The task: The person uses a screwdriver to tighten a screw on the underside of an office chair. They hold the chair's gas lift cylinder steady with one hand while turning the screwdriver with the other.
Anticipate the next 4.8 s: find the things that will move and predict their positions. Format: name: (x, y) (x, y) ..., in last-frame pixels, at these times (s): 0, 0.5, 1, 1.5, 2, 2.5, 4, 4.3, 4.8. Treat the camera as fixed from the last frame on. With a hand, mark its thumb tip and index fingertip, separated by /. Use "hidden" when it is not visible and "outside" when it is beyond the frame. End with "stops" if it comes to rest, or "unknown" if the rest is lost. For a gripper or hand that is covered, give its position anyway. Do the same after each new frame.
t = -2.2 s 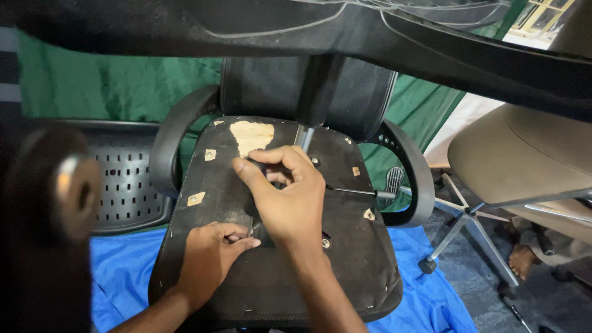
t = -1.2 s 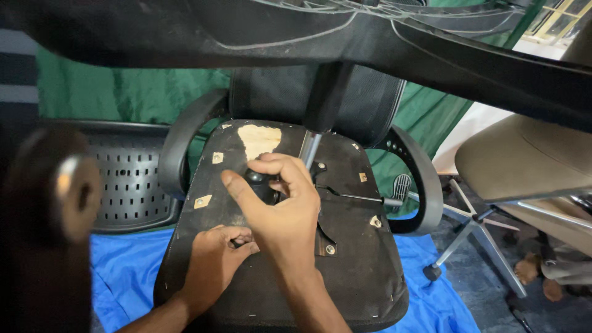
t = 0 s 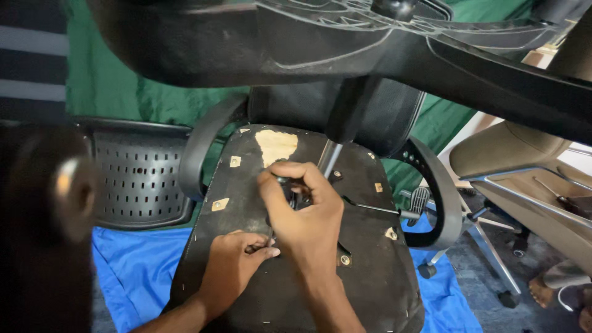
black-handled screwdriver: (277, 202) (266, 207) (268, 201) (269, 202) (268, 205) (271, 203) (268, 205) (274, 205) (273, 206)
right hand: (266, 179)/(272, 174) (249, 192)/(251, 179) (253, 182)/(259, 171) (249, 182)/(257, 173) (266, 180)/(256, 172) (265, 183)/(266, 167) (256, 186)/(254, 173) (261, 182)/(269, 173) (259, 185)/(265, 176)

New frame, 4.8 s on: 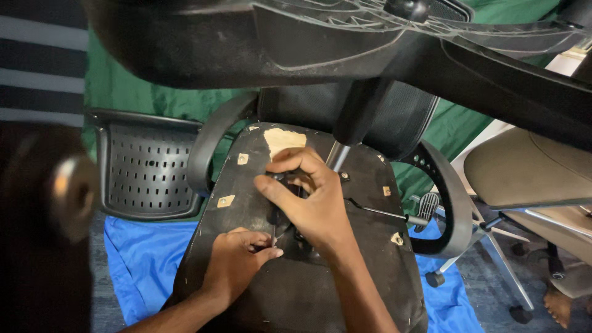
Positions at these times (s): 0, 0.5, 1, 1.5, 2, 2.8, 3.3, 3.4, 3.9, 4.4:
black-handled screwdriver: (276, 204) (274, 203) (279, 197) (275, 199) (266, 201) (273, 203) (279, 204) (280, 203) (289, 201) (291, 199)
left hand: (278, 252)/(270, 241) (278, 252)/(274, 236) (266, 248)/(271, 233) (270, 243)/(271, 234) (272, 248)/(268, 241) stops
right hand: (263, 183)/(269, 173) (276, 180)/(270, 171) (280, 167)/(280, 153) (255, 181)/(269, 171) (263, 173)/(256, 165) (262, 174)/(270, 173) (267, 170)/(275, 165) (275, 172)/(280, 170) (282, 169)/(291, 169) (285, 167)/(293, 165)

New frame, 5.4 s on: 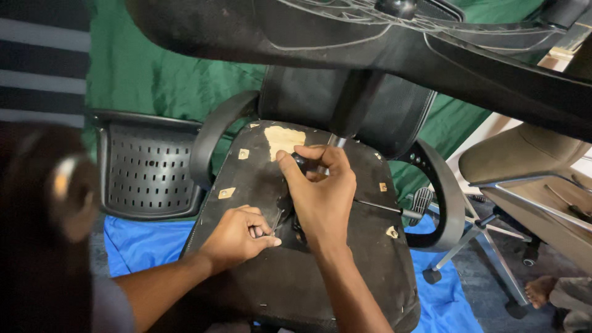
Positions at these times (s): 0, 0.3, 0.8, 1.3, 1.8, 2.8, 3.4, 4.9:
black-handled screwdriver: (290, 191) (290, 192) (290, 191) (289, 194) (283, 193) (274, 195) stops
right hand: (283, 154)/(298, 152) (294, 152)/(304, 151) (292, 149)/(302, 148) (293, 155)/(303, 152) (285, 161)/(292, 148) (275, 165)/(273, 153) (274, 164)/(274, 155) (265, 164)/(274, 158)

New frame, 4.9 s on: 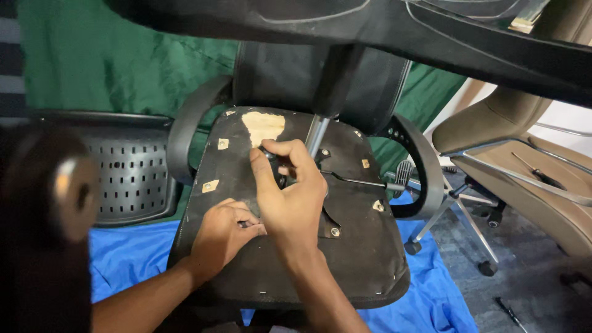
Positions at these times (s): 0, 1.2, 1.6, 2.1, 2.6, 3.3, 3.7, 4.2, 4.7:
black-handled screwdriver: (265, 185) (264, 179) (263, 178) (261, 177) (259, 179) (269, 175) stops
right hand: (255, 153)/(264, 147) (258, 147)/(259, 140) (250, 146)/(260, 140) (260, 144)/(259, 134) (251, 146)/(258, 139) (268, 141)/(273, 134) (263, 143)/(268, 139) (266, 146)/(266, 137) (262, 145)/(273, 140)

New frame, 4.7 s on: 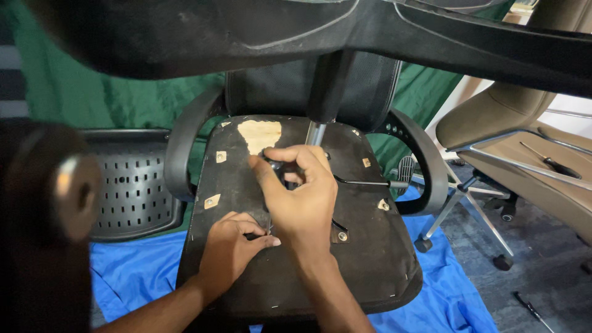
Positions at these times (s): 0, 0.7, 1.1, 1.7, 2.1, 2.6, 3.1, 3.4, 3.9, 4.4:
black-handled screwdriver: (271, 190) (272, 194) (272, 193) (271, 192) (269, 192) (266, 195) (264, 196) (270, 195) (271, 193) (258, 194)
right hand: (257, 160)/(268, 153) (261, 167)/(268, 158) (271, 160)/(276, 148) (268, 162)/(270, 155) (255, 164)/(266, 161) (252, 163)/(258, 158) (259, 164)/(263, 158) (265, 159)/(268, 154) (265, 160)/(273, 150) (252, 168)/(246, 155)

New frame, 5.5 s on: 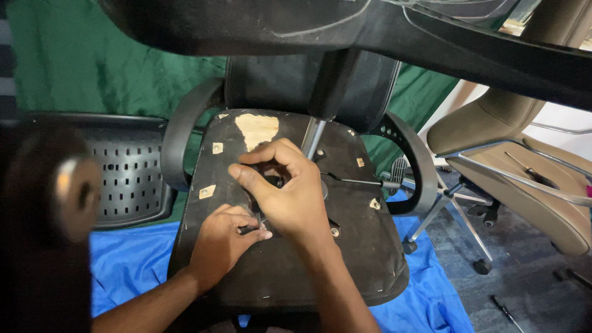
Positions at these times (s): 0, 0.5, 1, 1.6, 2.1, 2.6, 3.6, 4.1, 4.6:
right hand: (236, 172)/(243, 163) (242, 166)/(247, 161) (240, 170)/(239, 160) (258, 154)/(259, 149) (263, 152)/(265, 145) (247, 154)/(247, 148) (266, 154)/(267, 149) (270, 152)/(269, 143) (269, 153)/(270, 148)

